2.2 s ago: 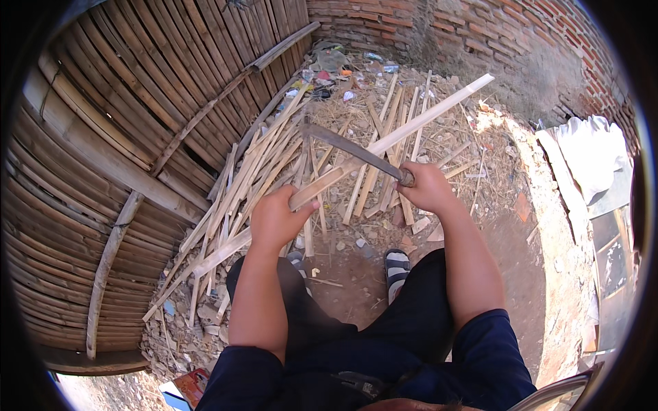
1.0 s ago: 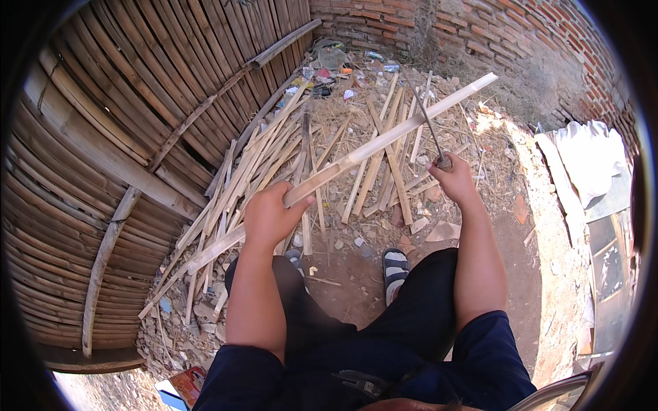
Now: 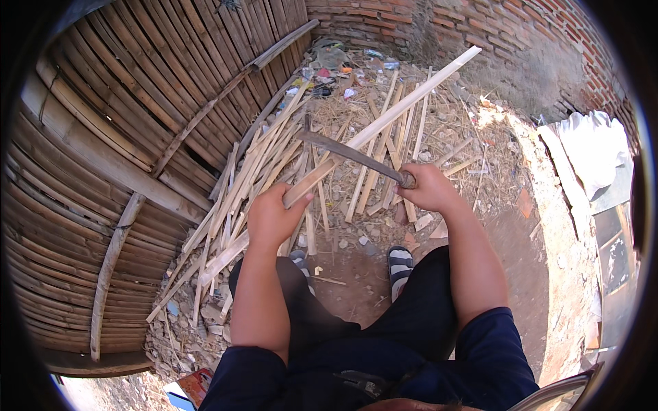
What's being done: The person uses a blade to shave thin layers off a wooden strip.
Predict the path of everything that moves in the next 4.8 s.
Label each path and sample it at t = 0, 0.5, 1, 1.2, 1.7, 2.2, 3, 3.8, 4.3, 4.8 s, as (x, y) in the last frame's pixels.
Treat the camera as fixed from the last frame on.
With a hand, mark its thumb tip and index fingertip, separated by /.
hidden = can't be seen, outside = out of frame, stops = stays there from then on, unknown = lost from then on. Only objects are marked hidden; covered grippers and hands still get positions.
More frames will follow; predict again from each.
long pale bamboo strip: (335, 160) (336, 165) (341, 172) (337, 167) (343, 169) (340, 166) (341, 165) (343, 168) (335, 169) (344, 172)
dark steel machete: (356, 155) (430, 107) (325, 184) (395, 120) (329, 179) (423, 124) (409, 123) (396, 123) (383, 128) (335, 173)
right hand: (396, 190)/(402, 179) (426, 160)/(435, 156) (380, 199)/(382, 184) (412, 170)/(418, 160) (380, 200)/(386, 187) (424, 166)/(433, 158) (418, 171)/(426, 161) (415, 171)/(422, 164) (407, 175)/(415, 166) (385, 200)/(389, 186)

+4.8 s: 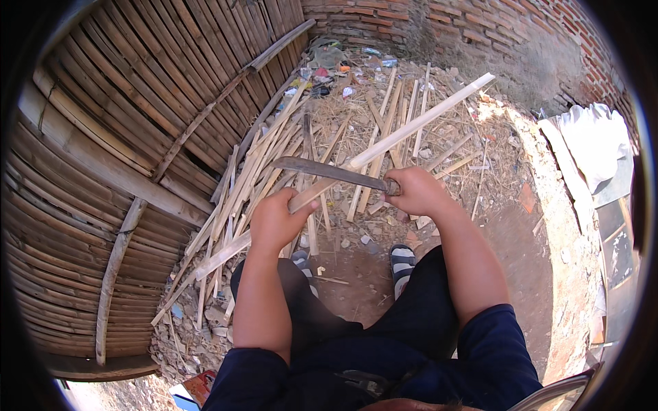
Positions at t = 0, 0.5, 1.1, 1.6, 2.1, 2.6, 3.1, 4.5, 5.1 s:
dark steel machete: (335, 173) (412, 113) (408, 111) (328, 181) (397, 119) (379, 132) (338, 169) (379, 131) (429, 118)
right hand: (386, 199)/(390, 184) (422, 166)/(430, 157) (419, 166)/(427, 159) (382, 201)/(386, 188) (417, 171)/(423, 159) (405, 177)/(412, 167) (387, 196)/(391, 183) (405, 177)/(413, 168) (426, 159)/(436, 156)

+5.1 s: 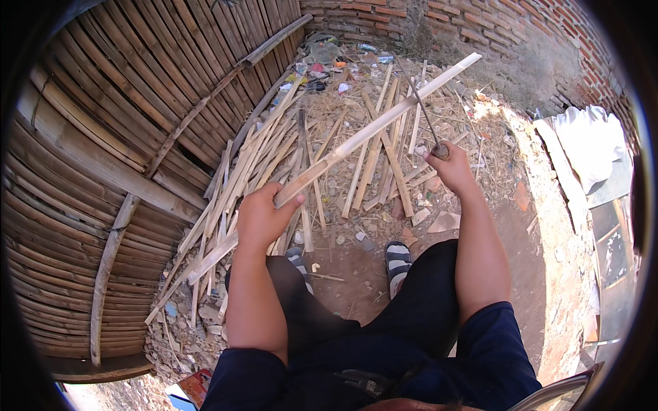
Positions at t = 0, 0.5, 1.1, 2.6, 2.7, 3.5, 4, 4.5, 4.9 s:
long pale bamboo strip: (330, 160) (332, 162) (339, 170) (329, 153) (329, 159) (338, 167) (340, 164) (323, 163) (335, 165)
dark steel machete: (426, 115) (333, 160) (324, 178) (350, 148) (329, 167) (325, 170) (383, 126) (415, 108) (333, 164)
right hand: (422, 156)/(432, 154) (384, 185)/(388, 172) (379, 195)/(382, 182) (393, 179)/(400, 168) (383, 187)/(390, 174) (383, 190)/(387, 178) (405, 172)/(412, 163) (420, 159)/(429, 153) (383, 191)/(388, 177)

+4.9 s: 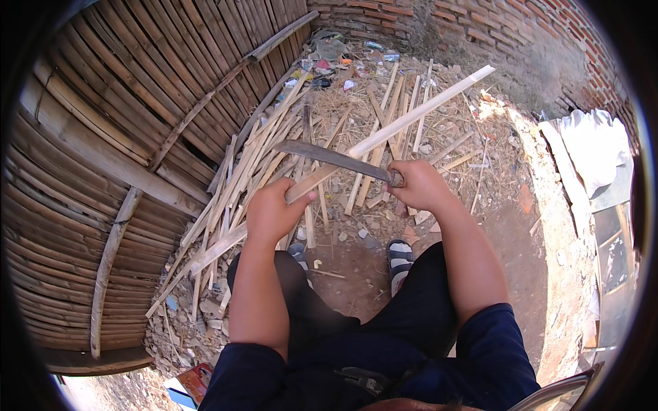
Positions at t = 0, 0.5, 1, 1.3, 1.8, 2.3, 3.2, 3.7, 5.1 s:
dark steel machete: (338, 160) (422, 110) (355, 134) (391, 122) (410, 110) (325, 168) (424, 101) (330, 164) (338, 154)
left hand: (312, 198)/(293, 192) (311, 195)/(292, 191) (308, 196)/(288, 192) (308, 196)/(289, 192) (310, 195)/(291, 193) (310, 198)/(292, 191) (315, 195)/(294, 195) (313, 196)/(293, 194) (295, 194)/(288, 187)
right hand: (387, 189)/(393, 175) (426, 159)/(434, 152) (395, 175)/(402, 164) (407, 167)/(415, 159) (414, 159)/(423, 152) (382, 189)/(386, 177) (420, 155)/(429, 149) (385, 187)/(390, 176) (384, 184)/(390, 170)

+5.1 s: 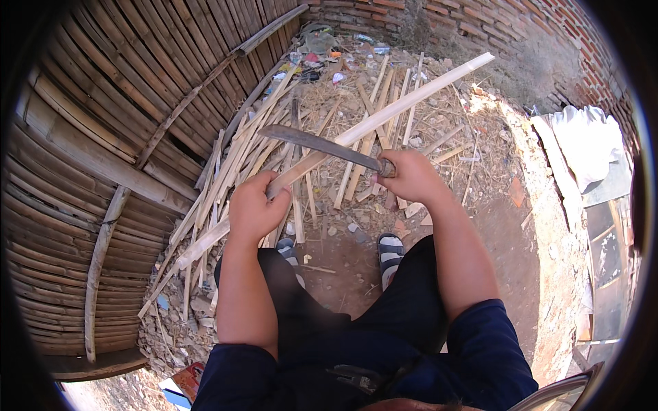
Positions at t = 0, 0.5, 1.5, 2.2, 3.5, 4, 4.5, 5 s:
long pale bamboo strip: (325, 151) (321, 135) (309, 123) (316, 133) (320, 146) (330, 156) (330, 154) (323, 150)
dark steel machete: (328, 147) (347, 127) (417, 91) (409, 91) (424, 95) (318, 159) (364, 122) (432, 94)
left hand: (284, 189)/(277, 181) (280, 178)/(271, 171) (276, 176)/(262, 170) (271, 185)/(265, 181) (285, 185)/(268, 190) (292, 191)/(274, 197) (297, 188)/(277, 196) (287, 186)/(268, 193)
right hand: (375, 178)/(382, 164) (391, 164)/(397, 153) (418, 146)/(428, 143) (417, 149)/(426, 141) (420, 146)/(430, 141) (376, 182)/(380, 168) (397, 167)/(405, 154) (427, 146)/(438, 143)

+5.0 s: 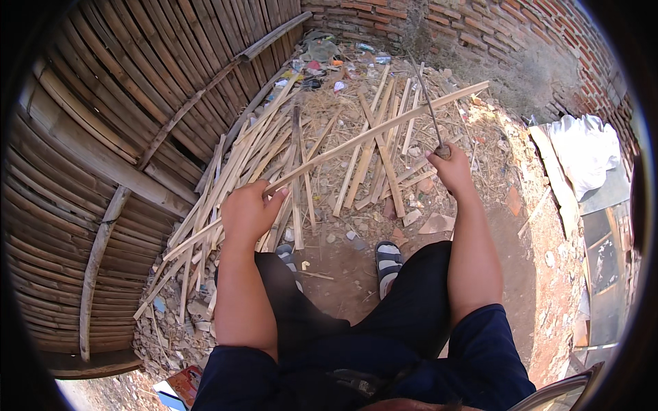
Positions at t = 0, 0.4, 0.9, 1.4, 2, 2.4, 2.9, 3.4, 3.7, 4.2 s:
long pale bamboo strip: (322, 157) (332, 166) (329, 160) (324, 156) (330, 165) (330, 160) (322, 159) (330, 163) (321, 157) (333, 161)
dark steel machete: (429, 104) (312, 171) (402, 112) (424, 104) (325, 157) (402, 109) (405, 110) (326, 160) (420, 111) (328, 160)
left hand: (286, 192)/(267, 199) (294, 196)/(274, 203) (295, 193)/(275, 197) (287, 192)/(268, 200) (295, 196)/(273, 203) (295, 194)/(275, 202) (289, 194)/(267, 201) (295, 198)/(274, 201) (287, 193)/(265, 201) (300, 197)/(279, 202)
right hand: (423, 154)/(434, 151) (369, 193)/(376, 179) (411, 165)/(419, 156) (422, 156)/(430, 151) (377, 187)/(382, 174) (412, 164)/(420, 156) (413, 162)/(420, 157) (376, 189)/(381, 174) (419, 159)/(428, 153) (379, 186)/(384, 174)

